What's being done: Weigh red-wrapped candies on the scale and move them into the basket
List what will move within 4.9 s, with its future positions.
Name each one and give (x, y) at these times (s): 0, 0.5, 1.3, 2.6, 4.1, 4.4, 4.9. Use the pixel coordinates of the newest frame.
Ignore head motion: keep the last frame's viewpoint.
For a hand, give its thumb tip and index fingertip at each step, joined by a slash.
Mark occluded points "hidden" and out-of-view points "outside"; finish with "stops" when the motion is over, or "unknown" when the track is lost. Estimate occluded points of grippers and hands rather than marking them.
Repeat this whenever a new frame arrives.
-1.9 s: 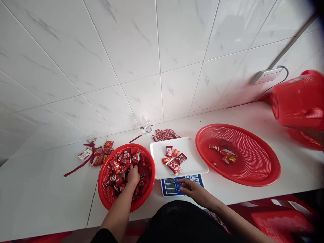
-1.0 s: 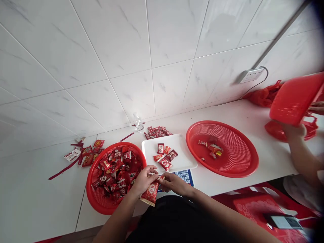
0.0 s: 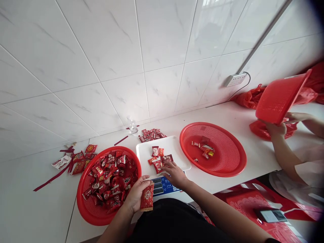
large orange-red snack packet: (147, 197) (152, 194) (149, 188) (133, 182) stops
left hand: (151, 181)/(149, 177) (151, 189)/(149, 175) (150, 184)/(145, 172) (132, 176)/(121, 172) (132, 178)/(133, 174) stops
right hand: (164, 174)/(160, 168) (160, 180)/(156, 175) (157, 181)/(154, 181) (181, 176)/(178, 176) (161, 162)/(159, 156) (170, 182)/(167, 175) (153, 172)/(150, 162)

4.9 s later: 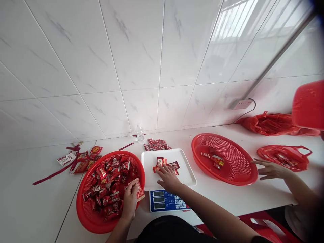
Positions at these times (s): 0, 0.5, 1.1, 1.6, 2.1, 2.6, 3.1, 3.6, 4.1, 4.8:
large orange-red snack packet: (137, 190) (138, 189) (138, 189) (138, 189) (137, 186) (139, 183) stops
small brown-red candy: (175, 173) hidden hidden (172, 172) (173, 175) (173, 175) (173, 173) (196, 173) (227, 173) (227, 173)
red and white candy packet: (166, 174) (166, 174) (165, 171) (165, 171) (165, 171) (165, 171) (165, 171) (165, 171) (165, 176) (196, 172)
right hand: (157, 182)/(155, 171) (167, 180)/(164, 178) (173, 178)/(170, 169) (174, 179)/(171, 173) (195, 168)/(195, 160) (195, 171)/(195, 164) (174, 176)/(169, 174) (197, 167)/(197, 159) (166, 182)/(160, 173) (203, 165)/(204, 156)

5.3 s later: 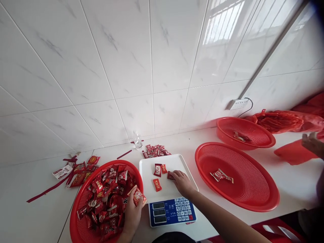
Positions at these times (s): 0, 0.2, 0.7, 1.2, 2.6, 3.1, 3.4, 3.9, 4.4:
large orange-red snack packet: (138, 196) (139, 196) (138, 196) (137, 197) (137, 198) (137, 198) (138, 198) (138, 198) (152, 198)
dark maroon candy packet: (171, 175) (175, 176) (191, 177) (209, 178) stops
orange-red candy: (157, 184) (157, 184) (157, 184) (160, 189) (204, 167) stops
small orange candy: (164, 169) (164, 169) (164, 169) (164, 169) (167, 175) (205, 167) (213, 167) stops
red candy with white label: (158, 170) (158, 170) (158, 170) (158, 170) (158, 170) (158, 170) (156, 170) (186, 181) hidden
right hand: (174, 180)/(168, 173) (177, 178)/(173, 174) (194, 170)/(194, 162) (160, 192)/(157, 191) (170, 179)/(165, 177) (203, 168)/(201, 161) (156, 182)/(153, 170) (183, 181)/(180, 177) (182, 187)/(181, 177)

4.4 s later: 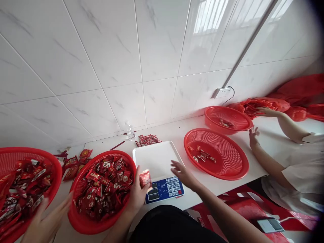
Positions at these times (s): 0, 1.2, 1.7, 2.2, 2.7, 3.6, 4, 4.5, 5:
large orange-red snack packet: (145, 179) (158, 163) (158, 163) (158, 163) (158, 163) (158, 163) (157, 162) (163, 167) (163, 167)
red candy with cream edges: hidden hidden hidden (133, 175) (154, 167) stops
dark red candy packet: hidden hidden hidden hidden (138, 176) (137, 170) (137, 174) (148, 179) (151, 156)
small red patterned candy: hidden hidden hidden hidden hidden (142, 179) (142, 183) (153, 191) (148, 185)
red and yellow candy packet: hidden hidden hidden hidden (134, 201) (137, 191) (137, 195) (146, 201) (141, 198)
left hand: (144, 187)/(140, 167) (122, 185)/(121, 179) (112, 176)/(109, 173) (131, 179)/(131, 172) (139, 182)/(139, 178) (138, 175)/(137, 174) (139, 179)/(138, 176) (152, 183)/(152, 179) (145, 182)/(143, 177)
right hand: (171, 168)/(170, 160) (166, 174)/(165, 171) (165, 175)/(164, 172) (156, 175)/(154, 172) (156, 170)/(157, 169) (163, 158)/(161, 160) (163, 172)/(157, 163) (153, 175)/(153, 178) (154, 173)/(154, 168)

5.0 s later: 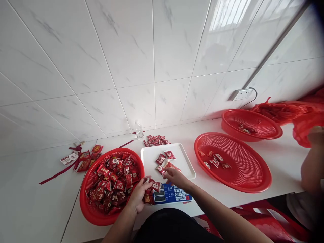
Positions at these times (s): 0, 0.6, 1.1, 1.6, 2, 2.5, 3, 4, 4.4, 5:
small red patterned candy: (156, 186) (168, 164) (165, 163) stops
red and yellow candy packet: (148, 197) (151, 186) (154, 191) (163, 196) (168, 192) (179, 162) stops
maroon candy with round logo: hidden (151, 176) (152, 181) (156, 187) (153, 190) (152, 187) (151, 188) hidden hidden hidden
left hand: (152, 182)/(151, 176) (153, 177)/(153, 175) (153, 181)/(153, 180) (163, 191)/(161, 184) (156, 186)/(157, 188) (156, 190)/(156, 187) (155, 190)/(155, 187) (124, 193)/(126, 190) (133, 192)/(129, 185) (135, 184)/(132, 177)
right hand: (162, 174)/(162, 169) (172, 170)/(172, 161) (164, 173)/(164, 163) (163, 196)/(159, 187) (168, 192)/(167, 186) (173, 178)/(171, 173) (176, 184)/(172, 173) (169, 200)/(168, 201) (173, 200)/(172, 200) (184, 197)/(181, 197)

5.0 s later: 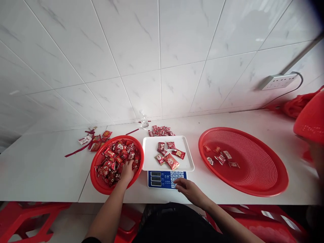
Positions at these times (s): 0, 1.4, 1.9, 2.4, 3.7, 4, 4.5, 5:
left hand: (135, 167)/(133, 161) (132, 165)/(135, 159) (128, 167)/(126, 162) (137, 163)/(135, 157) (136, 168)/(135, 160) (136, 168)/(133, 158) (134, 166)/(131, 163) (126, 156)/(123, 155)
right hand: (175, 184)/(173, 184) (181, 181)/(179, 180) (177, 179)/(175, 179) (181, 177)/(177, 177) (179, 173)/(177, 174) (180, 174)/(177, 175) stops

